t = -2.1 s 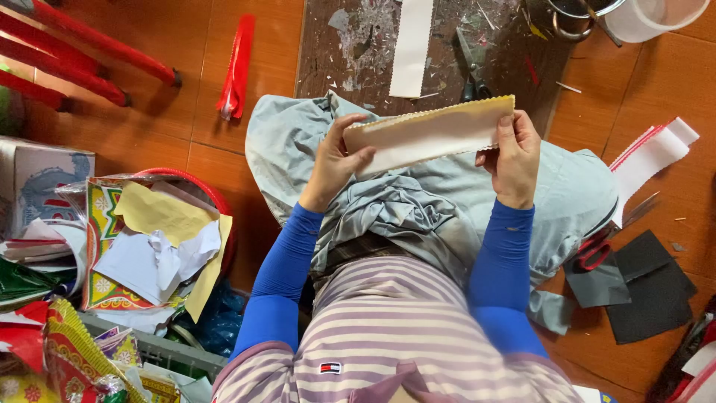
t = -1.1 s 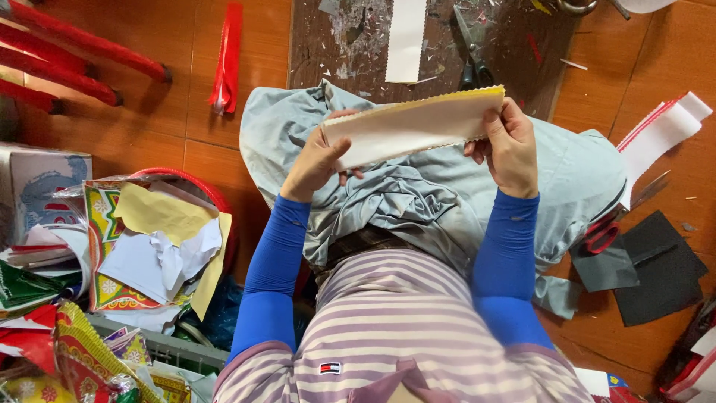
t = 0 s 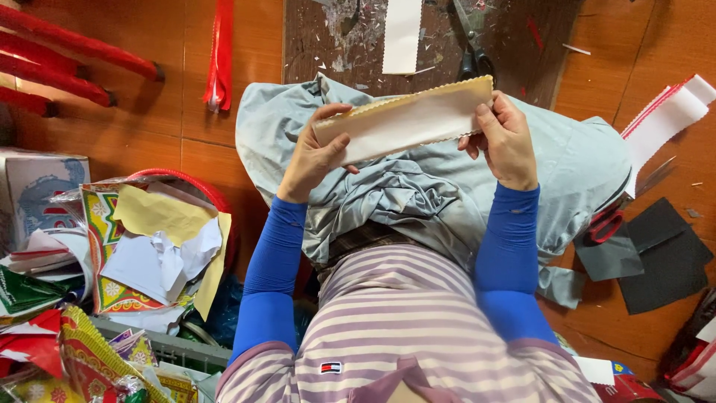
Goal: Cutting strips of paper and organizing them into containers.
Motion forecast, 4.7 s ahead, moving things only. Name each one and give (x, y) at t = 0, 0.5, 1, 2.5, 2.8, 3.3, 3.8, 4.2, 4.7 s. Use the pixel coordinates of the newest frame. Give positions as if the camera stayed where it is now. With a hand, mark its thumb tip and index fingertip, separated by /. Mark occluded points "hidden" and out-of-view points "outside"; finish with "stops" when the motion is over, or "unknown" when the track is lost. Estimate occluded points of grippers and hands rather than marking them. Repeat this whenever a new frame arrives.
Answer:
yellow paper strip with white back and zigzag edges: (403, 121) (408, 123) (406, 143) (407, 150) (409, 151) (414, 152) (457, 117) (470, 112) (335, 118)
black-handled scissors: (471, 47) (471, 47) (471, 47) (471, 47) (471, 47) (471, 47) (471, 47) (471, 47) (484, 39)
left hand: (347, 137)/(347, 108) (351, 143)/(359, 121) (349, 163)/(355, 154) (404, 160)/(412, 160) (399, 146)/(412, 162) (409, 149)/(408, 169) (414, 151)/(419, 167) (390, 145)/(392, 147) (295, 54)/(300, 51)
right hand: (482, 104)/(471, 106) (482, 103)/(471, 101) (476, 130)/(467, 123) (417, 143)/(408, 136) (411, 135)/(405, 134) (458, 100)/(449, 101) (470, 90)/(459, 98) (498, 85)/(498, 85) (485, 71)/(495, 37)

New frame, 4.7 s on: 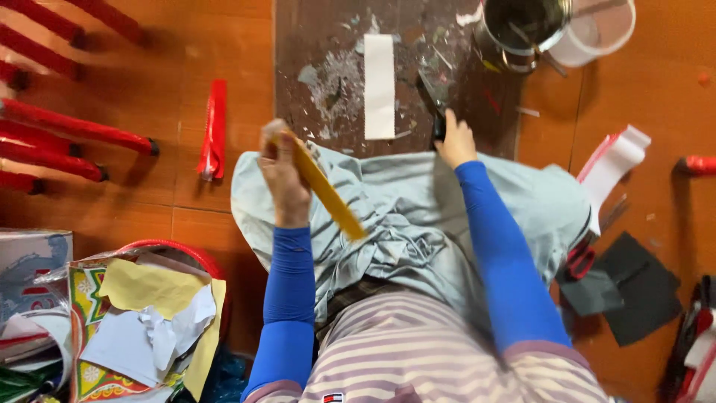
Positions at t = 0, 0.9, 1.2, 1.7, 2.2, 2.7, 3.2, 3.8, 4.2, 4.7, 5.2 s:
yellow paper strip with white back and zigzag edges: (317, 182) (310, 224) (321, 214) (313, 208) (314, 184) (320, 173) (315, 156) (315, 146) (309, 151) (312, 152) (310, 157)
black-handled scissors: (435, 114) (349, 203) (356, 199) (349, 208) (346, 214) (351, 210) (350, 203) (349, 206) stops
left hand: (282, 133)/(286, 130) (317, 137)/(327, 140) (329, 149)/(337, 154) (314, 149)/(322, 151) (316, 155)/(321, 163) (322, 158)/(329, 167) (322, 162)/(329, 159) (323, 161)/(329, 170) (316, 157)/(324, 165) (318, 156)/(325, 167) (317, 156)/(324, 159)
right hand: (440, 139)/(444, 113) (341, 232)/(351, 187) (345, 221)/(353, 181) (343, 234)/(349, 191) (341, 241)/(345, 189) (344, 233)/(349, 188) (342, 230)/(347, 191) (345, 234)/(349, 191) (342, 238)/(348, 199) (345, 237)/(351, 197) (347, 238)/(354, 195)

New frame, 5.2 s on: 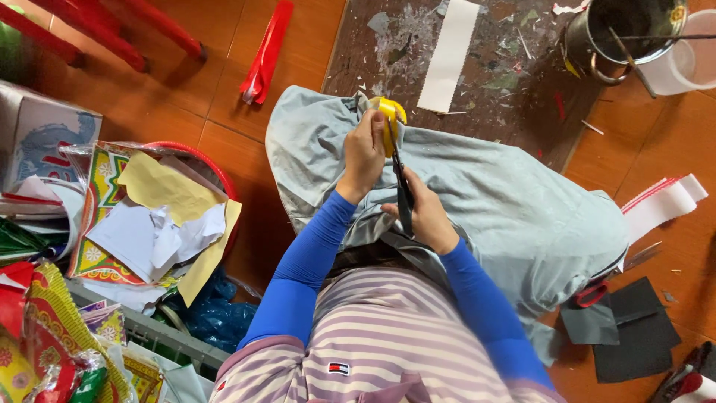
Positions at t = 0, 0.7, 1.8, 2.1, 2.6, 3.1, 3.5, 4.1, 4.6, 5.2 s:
yellow paper strip with white back and zigzag edges: (390, 112) (305, 1) (308, 30) stops
long yellow paper strip with white back and zigzag edges: (449, 56) (449, 56) (449, 73) (432, 102) (514, 99) (415, 87) (429, 66) (430, 73) (488, 138) (433, 119)
short yellow paper strip with white back: hidden hidden hidden hidden (540, 116) (640, 235) (508, 399) outside outside hidden
black-handled scissors: (401, 179) (435, 142) (550, 90) stops
left hand: (379, 115)/(384, 121) (296, 37)/(299, 23) (426, 95)/(426, 95) (426, 86)/(435, 79) (444, 136)/(462, 132) (395, 105)/(405, 95) (395, 90)/(404, 80) (395, 99)/(404, 88) (449, 153)/(459, 138) (421, 112)/(422, 105)
right hand: (381, 208)/(401, 168) (429, 173)/(445, 140) (449, 117)/(447, 122) (437, 145)/(428, 160) (512, 131)/(522, 108) (626, 263)/(632, 251) outside/(533, 397) outside (526, 215)/(511, 198) (499, 105)/(506, 100)

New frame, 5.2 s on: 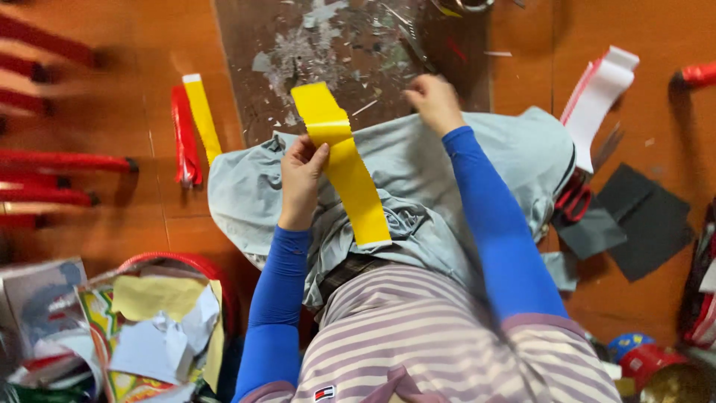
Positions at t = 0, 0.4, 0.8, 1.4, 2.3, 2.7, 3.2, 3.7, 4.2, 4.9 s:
long yellow paper strip with white back and zigzag edges: (338, 148) (304, 156) (287, 154) (300, 142) (289, 123) (328, 153) (345, 205) (350, 219) (338, 182) (368, 196)
black-handled scissors: (416, 50) (417, 56) (354, 215) (346, 224) (369, 174) (391, 105) (408, 100) stops
left hand: (325, 146)/(324, 139) (284, 151)/(281, 140) (288, 185)/(282, 154) (292, 203)/(295, 174) (291, 178)/(285, 152) (322, 179)/(325, 159) (309, 189)/(311, 165) (288, 179)/(289, 156) (282, 172)/(313, 129) (372, 200)/(378, 174)
right hand: (406, 93)/(411, 84) (425, 71)/(437, 34) (397, 244)/(367, 195) (378, 253)/(353, 194) (391, 201)/(374, 162) (400, 129)/(388, 100) (367, 184)/(359, 177) (383, 231)/(376, 234) (353, 164)/(350, 163) (367, 159)/(364, 155)

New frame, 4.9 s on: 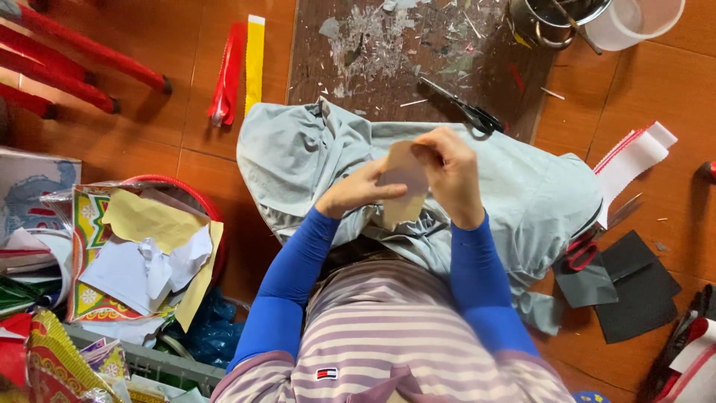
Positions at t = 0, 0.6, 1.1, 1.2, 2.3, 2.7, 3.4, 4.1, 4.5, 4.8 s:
long yellow paper strip with white back and zigzag edges: (403, 185) (437, 131) (410, 148) (410, 163) (396, 178) (394, 180) (392, 199) (352, 145) (354, 159) (350, 153)
left hand: (405, 190)/(415, 169) (360, 147)/(363, 145) (329, 150)/(336, 138) (325, 164)/(331, 163) (400, 189)/(405, 191) (390, 170)/(400, 184) (391, 194)/(382, 204) (331, 111)/(337, 98) (342, 116)/(349, 114) (344, 111)/(351, 118)
right hand: (417, 149)/(417, 144) (513, 120)/(513, 119) (483, 149)/(482, 143) (487, 155)/(483, 147) (424, 167)/(414, 156) (396, 163)/(394, 167) (417, 189)/(414, 190) (384, 171)/(385, 176) (475, 125)/(471, 101) (474, 115)/(471, 91)

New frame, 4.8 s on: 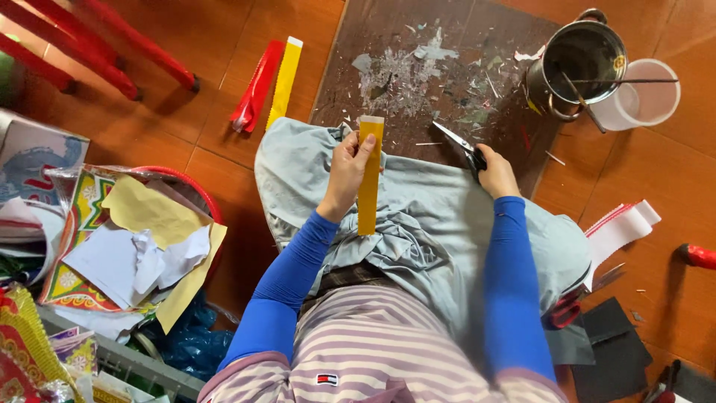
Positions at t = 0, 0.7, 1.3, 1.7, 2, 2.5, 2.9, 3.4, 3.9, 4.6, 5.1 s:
long yellow paper strip with white back and zigzag edges: (368, 175) (372, 179) (376, 166) (374, 155) (379, 144) (385, 134) (384, 132) (388, 132) (385, 134) (302, 69) (287, 68)
black-handled scissors: (467, 150) (389, 191) (391, 191) (388, 197) (392, 197) (393, 199) (390, 192) (393, 193) (384, 186) (393, 173) (524, 137)
left hand: (370, 136)/(375, 144) (372, 134)/(369, 147) (371, 136)/(370, 148) (368, 138)/(368, 149) (373, 142)/(370, 153) (373, 145)/(375, 152) (373, 145)/(373, 154) (370, 143)/(372, 146) (370, 119)/(375, 112) (294, 78)/(296, 79) (280, 71)/(277, 74)
right hand: (479, 164)/(479, 143) (370, 215)/(383, 181) (372, 218)/(381, 183) (370, 225)/(383, 182) (374, 223)/(382, 180) (375, 224)/(385, 181) (376, 220)/(383, 186) (379, 223)/(384, 184) (383, 219)/(397, 183) (409, 203)/(418, 177) (531, 159)/(543, 139)

